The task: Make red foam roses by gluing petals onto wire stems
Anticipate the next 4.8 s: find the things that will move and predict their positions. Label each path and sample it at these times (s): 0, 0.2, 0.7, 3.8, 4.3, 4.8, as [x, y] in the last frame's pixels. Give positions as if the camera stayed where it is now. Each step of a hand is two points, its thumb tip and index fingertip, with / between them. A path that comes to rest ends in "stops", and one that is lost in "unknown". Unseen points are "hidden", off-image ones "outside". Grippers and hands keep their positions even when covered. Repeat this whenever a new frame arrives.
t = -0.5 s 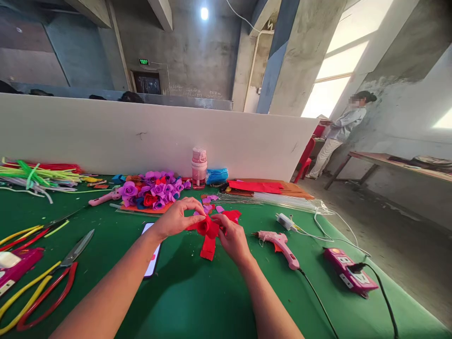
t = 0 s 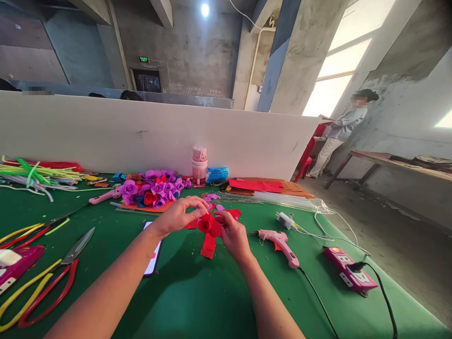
red foam rose on wire stem: [208, 225] [216, 224] [216, 223] outside [226, 293] [200, 202]
scissors with red and yellow handles: [65, 263] [65, 263] [65, 263] outside [88, 319] [65, 266]
left hand: [207, 208]/[206, 215] [199, 198]/[201, 206] [205, 209]/[205, 214] outside unknown
right hand: [221, 227]/[213, 215] [219, 227]/[216, 212] [215, 226]/[215, 212] outside [225, 315]/[221, 293] [202, 211]/[203, 210]

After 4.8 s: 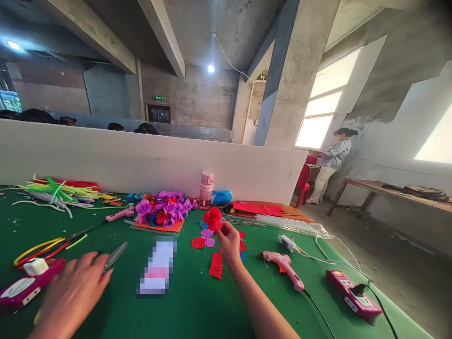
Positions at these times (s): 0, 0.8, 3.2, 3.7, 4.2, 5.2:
red foam rose on wire stem: [213, 219] [212, 227] [211, 231] [208, 231] [209, 232] hidden
scissors with red and yellow handles: [102, 269] [118, 263] stops
left hand: [111, 267]/[114, 262] [220, 233]/[218, 233] unknown
right hand: [215, 227]/[215, 227] [221, 236]/[215, 235] [221, 228]/[221, 235] [227, 223]/[227, 228] [220, 228]/[220, 232] [231, 221]/[228, 228]

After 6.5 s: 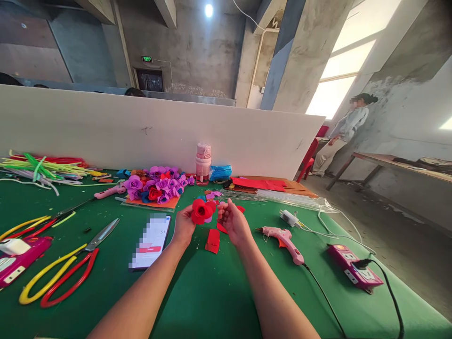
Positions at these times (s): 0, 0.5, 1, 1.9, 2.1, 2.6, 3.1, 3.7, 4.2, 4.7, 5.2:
red foam rose on wire stem: [202, 211] [197, 207] [198, 206] [204, 209] [205, 210] [207, 210] [202, 200] [209, 205] stops
left hand: [207, 213]/[205, 211] [203, 211]/[199, 208] [205, 211]/[202, 210] [208, 215]/[206, 210] [208, 215]/[207, 211] [209, 215]/[207, 211] [206, 210]/[201, 212] [211, 217]/[206, 219] stops
right hand: [227, 198]/[221, 208] [207, 212]/[206, 217] [210, 209]/[207, 217] [211, 211]/[210, 214] [212, 212]/[212, 215] [215, 208]/[216, 213] [221, 204]/[219, 204] [216, 208]/[216, 211] stops

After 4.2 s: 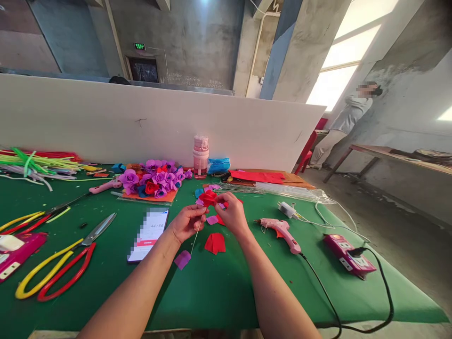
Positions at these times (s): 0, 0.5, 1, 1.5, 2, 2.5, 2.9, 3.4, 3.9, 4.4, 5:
red foam rose on wire stem: [208, 199] [207, 197] [208, 197] [208, 197] [208, 196] [207, 194] [202, 198] [203, 202] [204, 203] [210, 193] [223, 183]
left hand: [208, 210]/[207, 212] [205, 209]/[205, 211] [206, 210]/[206, 211] [206, 210]/[205, 212] [206, 209]/[204, 211] [206, 206]/[204, 209] [203, 205]/[203, 201] [200, 209]/[204, 204] [200, 208]/[203, 205] [208, 200]/[209, 202] [177, 271]/[191, 262]
right hand: [217, 203]/[214, 204] [214, 202]/[213, 203] [215, 202]/[214, 205] [215, 202]/[213, 203] [214, 202]/[213, 201] [220, 198]/[218, 196] [225, 191]/[222, 199] [215, 197]/[215, 203] [218, 195]/[217, 205] [207, 208]/[206, 200] [214, 200]/[216, 201]

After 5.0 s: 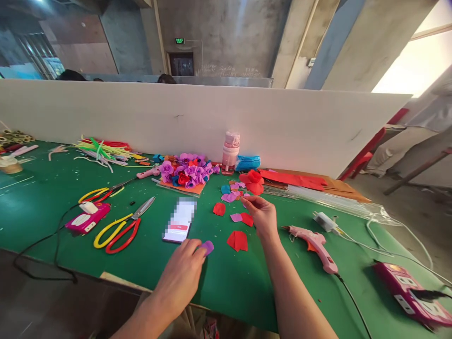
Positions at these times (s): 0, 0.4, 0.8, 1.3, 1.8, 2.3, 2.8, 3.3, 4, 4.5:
red foam rose on wire stem: [251, 183] [247, 184] [239, 189] [230, 190] [228, 197] [230, 200] [238, 207] [241, 211] [224, 196] [221, 192]
purple foam petal: [207, 248] [220, 237] [232, 228] [228, 227] stops
stack of red foam petals: [238, 241] [243, 240] [241, 229] stops
left hand: [201, 256]/[214, 251] [229, 253]/[244, 246] [232, 220]/[231, 231] [236, 197]/[235, 193] [230, 200]/[228, 197] [230, 202]/[230, 197] [237, 209]/[238, 211] [239, 213]/[241, 215] [231, 200]/[228, 192] [228, 197]/[226, 191]
right hand: [241, 199]/[242, 200] [243, 198]/[241, 200] [238, 201]/[238, 202] [228, 206]/[227, 207] [249, 193]/[235, 193] [254, 191]/[238, 193] [263, 188]/[241, 196] [252, 193]/[246, 204] [246, 197]/[239, 198] [229, 206]/[228, 206]

